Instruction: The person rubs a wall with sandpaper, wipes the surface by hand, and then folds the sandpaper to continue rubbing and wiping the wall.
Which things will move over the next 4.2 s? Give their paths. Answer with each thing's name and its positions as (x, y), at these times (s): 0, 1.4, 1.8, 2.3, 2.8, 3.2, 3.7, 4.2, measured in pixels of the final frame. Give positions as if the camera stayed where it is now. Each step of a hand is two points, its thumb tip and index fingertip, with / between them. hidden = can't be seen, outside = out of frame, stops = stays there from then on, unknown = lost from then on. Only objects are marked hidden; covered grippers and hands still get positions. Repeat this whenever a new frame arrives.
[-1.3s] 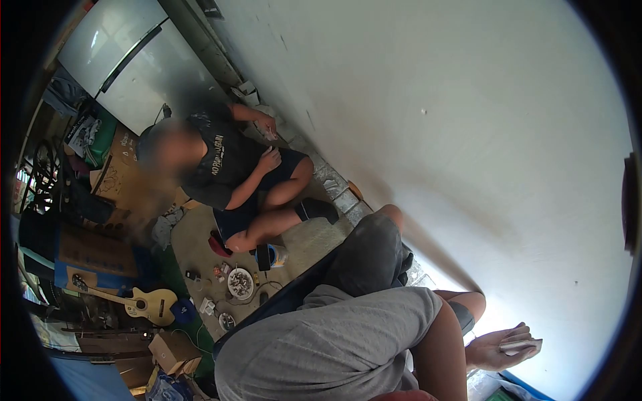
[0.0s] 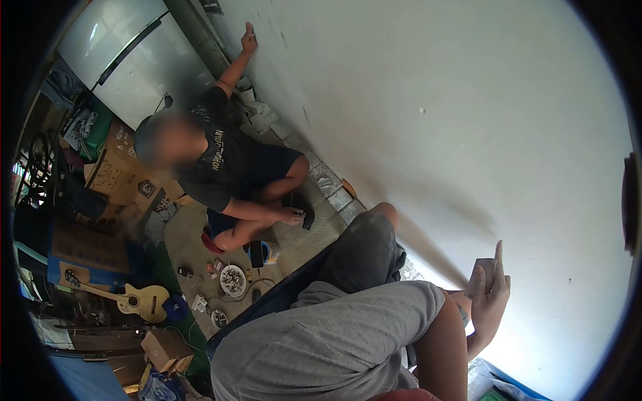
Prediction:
folded gray sandpaper: (483, 275) (502, 273) (496, 292) (483, 319) (475, 312) (477, 304) (517, 309) (574, 291)
left hand: outside outside outside (463, 309)/(481, 291) (454, 285)/(463, 278) (459, 279)/(469, 267) (456, 287)/(468, 273) (452, 285)/(464, 276)
right hand: (486, 268)/(507, 247) (505, 261)/(522, 237) (496, 288)/(510, 268) (492, 318)/(500, 305) (482, 310)/(487, 296) (484, 301)/(490, 287) (527, 305)/(527, 298) (583, 279)/(578, 287)

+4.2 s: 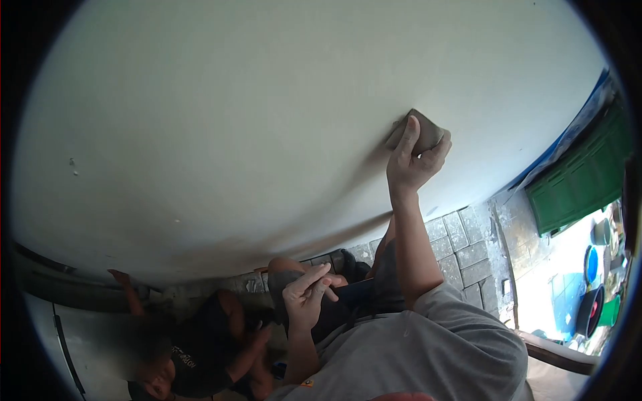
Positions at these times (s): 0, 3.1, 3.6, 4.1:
folded gray sandpaper: (416, 133) hidden (400, 237) (408, 221)

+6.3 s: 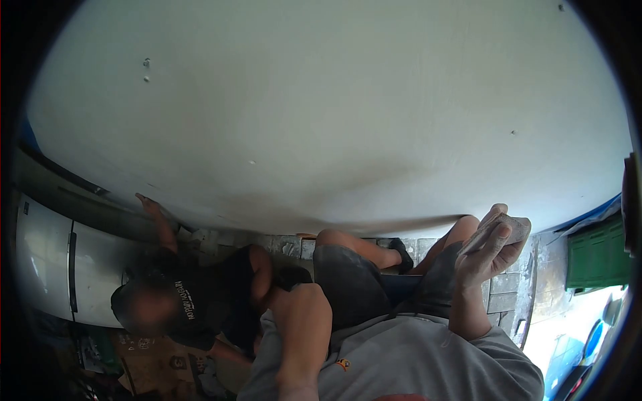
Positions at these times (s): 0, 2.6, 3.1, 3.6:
folded gray sandpaper: (496, 234) (510, 227) (524, 216) (511, 153)
left hand: outside outside (353, 290)/(358, 265) (390, 228)/(390, 228)
right hand: (506, 222)/(501, 222) (510, 220)/(507, 221) (524, 203)/(523, 205) (508, 135)/(513, 144)

